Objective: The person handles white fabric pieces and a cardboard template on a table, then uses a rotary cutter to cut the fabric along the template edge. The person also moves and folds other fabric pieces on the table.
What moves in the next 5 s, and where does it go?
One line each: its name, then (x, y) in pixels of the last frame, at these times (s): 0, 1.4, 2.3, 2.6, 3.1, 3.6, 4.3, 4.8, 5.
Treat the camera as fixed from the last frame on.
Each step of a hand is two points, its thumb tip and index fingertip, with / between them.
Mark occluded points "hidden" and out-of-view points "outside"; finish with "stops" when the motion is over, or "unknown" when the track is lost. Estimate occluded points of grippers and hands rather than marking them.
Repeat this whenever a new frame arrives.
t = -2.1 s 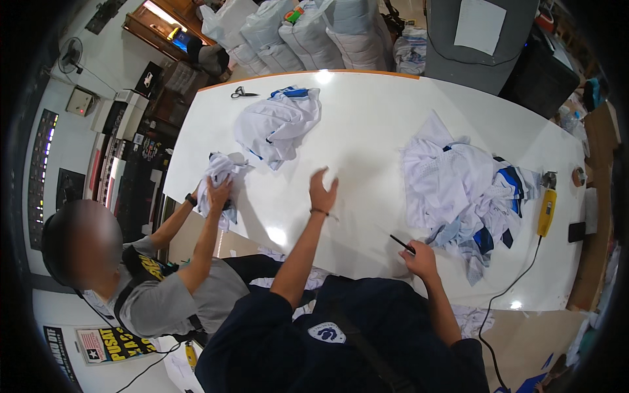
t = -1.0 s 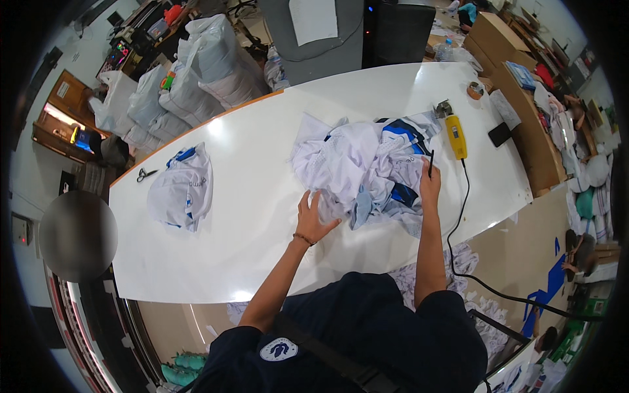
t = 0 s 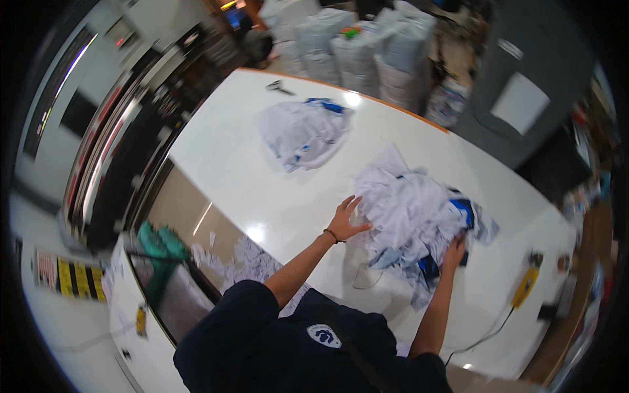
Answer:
black pen: (459, 241) (450, 292) (451, 300) (446, 297) (449, 290) stops
small bundle of white and blue fabric: (305, 133) (305, 133) (303, 127) (300, 134) (266, 158) (259, 179) stops
left hand: (371, 228)/(361, 197) (336, 220)/(330, 199) (332, 149)/(326, 122) (300, 141)/(302, 116) (265, 178)/(267, 149) (299, 199)/(293, 177) (313, 221)/(300, 201) (361, 231)/(349, 201) (413, 248)/(408, 202)
right hand: (459, 236)/(463, 232) (447, 296)/(453, 295) (449, 299)/(452, 300) (444, 301)/(450, 300) (446, 296)/(451, 296) (446, 293)/(451, 294) stops

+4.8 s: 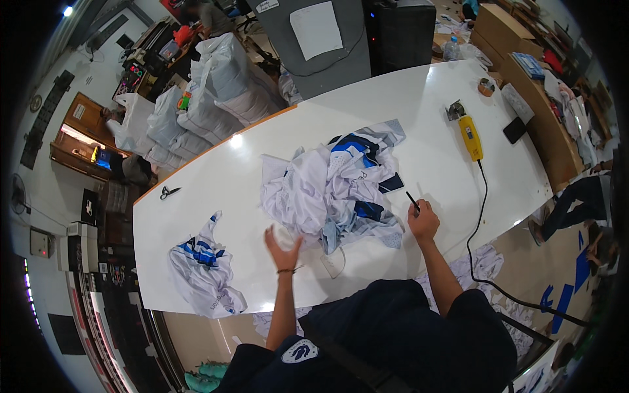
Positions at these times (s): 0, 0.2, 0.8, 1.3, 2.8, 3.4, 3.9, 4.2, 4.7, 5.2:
black pen: (413, 201) (411, 201) (413, 203) (415, 203) (435, 198) (433, 200) (424, 208) (427, 204) (428, 206) (422, 215)
large pile of white and blue fabric: (332, 190) (330, 186) (306, 176) (272, 196) (267, 195) (256, 186) (260, 182) stops
small bundle of white and blue fabric: (205, 272) (205, 272) (205, 272) (205, 272) (205, 272) (205, 272) (196, 270) (194, 272) (195, 265) (198, 244)
left hand: (300, 238)/(270, 227) (344, 211)/(305, 186) (287, 197)/(275, 174) (240, 225)/(224, 212) (283, 207)/(246, 201) (273, 188)/(248, 187) (218, 249)/(195, 253) (213, 271)/(198, 273) (205, 271)/(191, 273) (296, 221)/(270, 213)

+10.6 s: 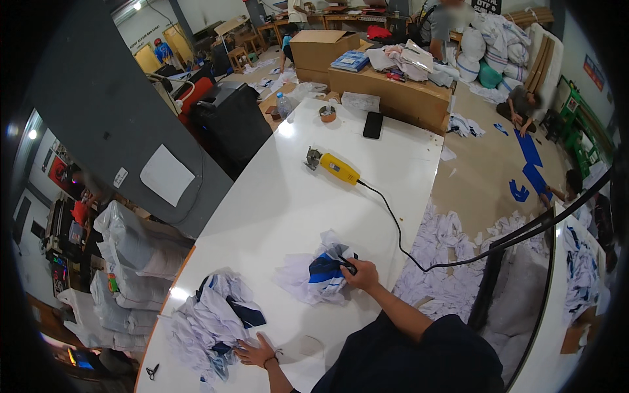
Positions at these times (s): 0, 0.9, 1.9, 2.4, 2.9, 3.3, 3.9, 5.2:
black pen: (347, 263) (359, 254) (385, 261) (306, 263) (326, 248) (335, 254) (328, 262) (328, 262)
white and blue fabric panel with logo: (314, 271) (319, 271) (313, 268) (307, 280) (314, 271) (314, 274) (306, 283) (306, 283)
left hand: (258, 335)/(238, 341) (267, 332)/(242, 332) (343, 296)/(328, 278) (259, 335)/(257, 331) (249, 391)/outside outside outside outside/(347, 378)
right hand: (343, 267)/(347, 264) (351, 256)/(352, 261) (324, 265)/(310, 245) (313, 263)/(309, 257) (333, 251)/(328, 239) (335, 262)/(335, 247) (271, 365)/(262, 359) (353, 373)/(346, 361)

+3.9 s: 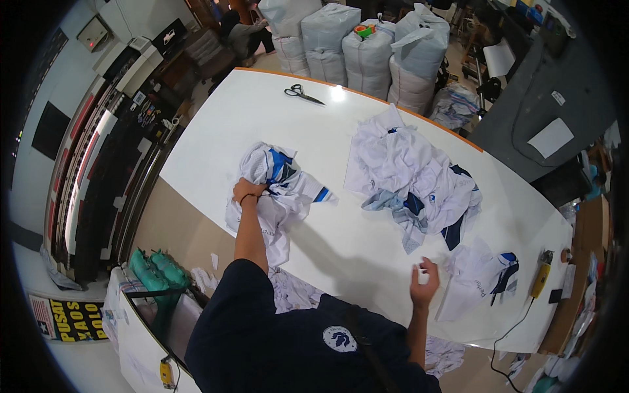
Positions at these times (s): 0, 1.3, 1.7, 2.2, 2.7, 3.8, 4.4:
small bundle of white and blue fabric: (272, 192) (439, 389) outside outside hidden outside hidden
left hand: (269, 188)/(243, 179) (416, 370)/(447, 354) (404, 388)/(417, 384) outside outside/(405, 392) (443, 262)/(451, 249) (419, 207)/(428, 198)
right hand: (416, 269)/(424, 260) (405, 339)/(404, 324) outside outside (401, 377)/(409, 370) (419, 324)/(422, 320) (458, 319)/(458, 317)

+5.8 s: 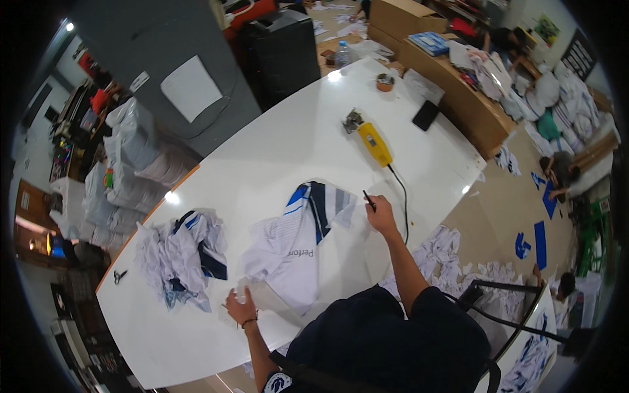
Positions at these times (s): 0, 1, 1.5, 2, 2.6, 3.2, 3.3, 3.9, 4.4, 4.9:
white and blue fabric panel with logo: (295, 241) (291, 249) (273, 266) (238, 264) (252, 252) (274, 255) (274, 255) (288, 289) (252, 273) (274, 280)
left hand: (247, 291)/(233, 291) (238, 275)/(227, 266) (223, 290)/(214, 289) (142, 269)/(137, 257) (149, 289)/(141, 277) (266, 271)/(266, 265) (291, 271)/(290, 265) (305, 314)/(312, 305) (182, 290)/(178, 282) (228, 339)/(224, 335)
right hand: (370, 207)/(367, 200) (330, 250)/(327, 233) (298, 239)/(313, 210) (330, 191)/(325, 179) (359, 258)/(359, 246) (343, 242)/(346, 227) (342, 250)/(342, 240) (317, 287)/(301, 278) (326, 196)/(324, 186) (369, 251)/(368, 247)

